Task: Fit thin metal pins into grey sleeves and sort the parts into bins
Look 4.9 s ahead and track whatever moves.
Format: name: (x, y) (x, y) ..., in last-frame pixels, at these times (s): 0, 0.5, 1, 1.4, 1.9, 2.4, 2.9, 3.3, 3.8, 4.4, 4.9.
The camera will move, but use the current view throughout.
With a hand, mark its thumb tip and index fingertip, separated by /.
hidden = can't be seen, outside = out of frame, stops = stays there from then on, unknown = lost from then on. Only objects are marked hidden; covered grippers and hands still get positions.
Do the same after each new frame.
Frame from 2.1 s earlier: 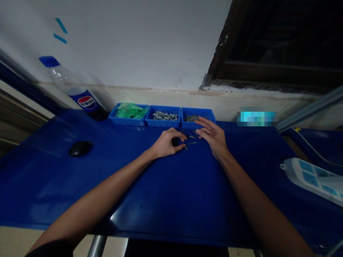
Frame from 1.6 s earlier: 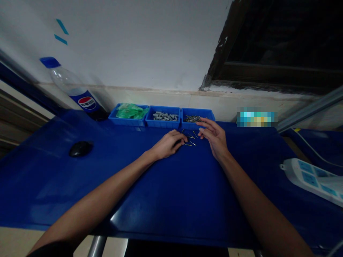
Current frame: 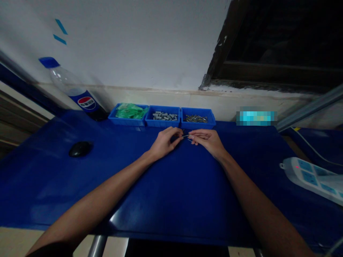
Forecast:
left hand: (183, 139)/(183, 136) (182, 138)/(185, 137) (181, 135)/(183, 129) (183, 136)/(180, 129) (183, 133)/(182, 130) (185, 143)/(188, 140) (184, 139)/(189, 135) (183, 138)/(186, 127) (184, 139)/(185, 130) (189, 144)/(198, 140) (182, 139)/(188, 137)
right hand: (189, 137)/(189, 135) (199, 129)/(197, 119) (197, 130)/(194, 125) (186, 138)/(185, 136) (190, 134)/(190, 131) (199, 133)/(196, 132) (196, 131)/(194, 130) (192, 135)/(190, 133) (188, 138)/(188, 136) (206, 125)/(205, 120) (203, 128)/(200, 123)

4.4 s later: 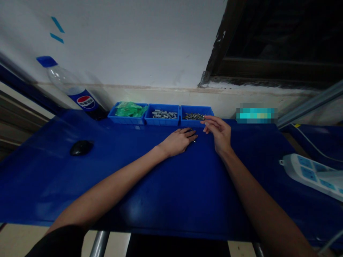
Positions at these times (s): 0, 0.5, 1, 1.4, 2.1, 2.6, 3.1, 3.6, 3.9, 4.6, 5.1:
thin metal pin: (194, 141) (194, 141) (194, 141) (194, 141) (194, 141) (194, 141) (194, 141) (188, 138) (188, 139) (187, 141) (186, 132)
left hand: (188, 142)/(198, 137) (181, 137)/(188, 135) (183, 134)/(187, 127) (184, 135)/(182, 125) (182, 134)/(185, 131) (183, 131)/(182, 126) (185, 137)/(190, 136) (186, 140)/(190, 139) (186, 135)/(188, 135) (186, 139)/(184, 140) (184, 134)/(182, 129)
right hand: (205, 123)/(204, 117) (202, 126)/(199, 120) (199, 127)/(197, 123) (186, 136)/(185, 132) (200, 125)/(198, 118) (187, 135)/(185, 132) (199, 124)/(195, 129) (200, 126)/(196, 131) (197, 126)/(193, 133) (201, 124)/(197, 117) (192, 131)/(189, 130)

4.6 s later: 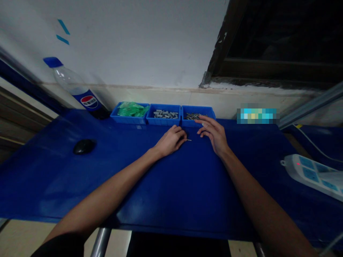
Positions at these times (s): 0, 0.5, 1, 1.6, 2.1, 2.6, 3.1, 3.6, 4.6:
thin metal pin: (189, 141) (187, 132) (186, 134) (187, 133) hidden hidden hidden hidden hidden
left hand: (187, 139)/(186, 140) (185, 134)/(183, 129) (186, 135)/(182, 129) (187, 137)/(184, 130) (181, 126)/(180, 129) (180, 128)/(181, 130) (179, 132)/(179, 132) (181, 133)/(182, 135) (157, 123)/(164, 123)
right hand: (202, 124)/(199, 117) (193, 131)/(190, 130) (189, 137)/(187, 133) (190, 135)/(188, 132) (202, 124)/(201, 116) (194, 128)/(198, 138) (190, 133)/(194, 142) (192, 130)/(194, 139) (186, 134)/(183, 132)

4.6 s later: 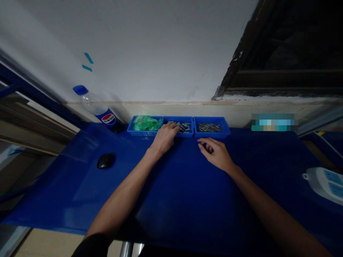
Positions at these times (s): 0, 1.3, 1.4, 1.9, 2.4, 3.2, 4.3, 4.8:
blue plastic bin: (177, 127) (180, 134) (180, 134) (179, 139) (179, 130) (177, 127) stops
blue plastic bin: (211, 127) (211, 127) (211, 127) (211, 127) (211, 127) (210, 127) (173, 129) (168, 140)
bunch of grey sleeves: (182, 127) hidden hidden (189, 152) (189, 153) (189, 153) (182, 164) (182, 164)
bunch of thin metal pins: (209, 128) (209, 128) (209, 128) (209, 128) (209, 128) (208, 128) (178, 137) (184, 150)
right hand: (200, 146)/(197, 143) (195, 144)/(198, 144) (195, 144)/(198, 145) (198, 147)/(198, 149) (192, 139)/(199, 139) (204, 126)/(204, 124) (199, 145)/(205, 134) (186, 147)/(195, 128)

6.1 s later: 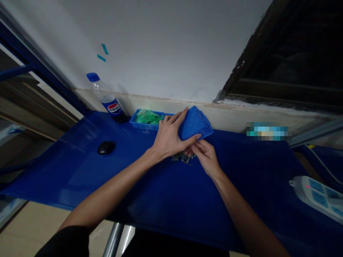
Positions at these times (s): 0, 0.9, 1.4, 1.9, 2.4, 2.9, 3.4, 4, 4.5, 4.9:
blue plastic bin: (195, 125) (210, 128) stops
blue plastic bin: (147, 120) (147, 120) (147, 120) (147, 120) (147, 120) (146, 121) (142, 124) (151, 131) (187, 134) (191, 137)
bunch of grey sleeves: (183, 157) (183, 157) (191, 147) (186, 147) (177, 155) stops
bunch of thin metal pins: (187, 158) (187, 158) (186, 149) (180, 149) (179, 155) stops
bunch of green plastic packets: (148, 117) (148, 117) (148, 117) (148, 117) (148, 117) (146, 118) (145, 122) (161, 130) hidden hidden
left hand: (200, 137)/(191, 109) (183, 144)/(186, 135) (192, 158)/(195, 145) (178, 147)/(180, 138) (155, 138)/(155, 140) (154, 137)/(155, 139) unknown
right hand: (190, 145)/(189, 145) (214, 137)/(209, 133) (198, 155)/(200, 151) (192, 157)/(192, 159) (160, 130)/(159, 128) (155, 128)/(156, 128) (159, 134)/(159, 134) (154, 140)/(156, 122) (203, 143)/(185, 133) (202, 142)/(188, 134)

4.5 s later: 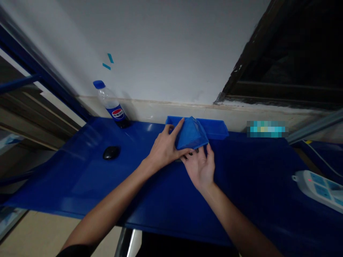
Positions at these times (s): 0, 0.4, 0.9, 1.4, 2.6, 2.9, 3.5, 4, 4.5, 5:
blue plastic bin: (192, 134) (195, 138) (191, 136) (190, 141) (158, 125) (145, 119) (150, 124) stops
left hand: (193, 150)/(183, 120) (195, 150)/(194, 126) (189, 147)/(192, 126) (189, 153)/(191, 132) (159, 128)/(149, 112) (128, 122)/(132, 112) (156, 136)/(160, 134) (159, 136)/(161, 127) (172, 136)/(172, 135) (188, 145)/(193, 141)
right hand: (207, 143)/(189, 134) (206, 142)/(192, 135) (193, 151)/(195, 146) (194, 152)/(204, 144) (164, 148)/(164, 141) (150, 136)/(153, 138) (159, 131)/(160, 132) (189, 127)/(185, 127) (210, 136)/(207, 135) (212, 142)/(211, 143)

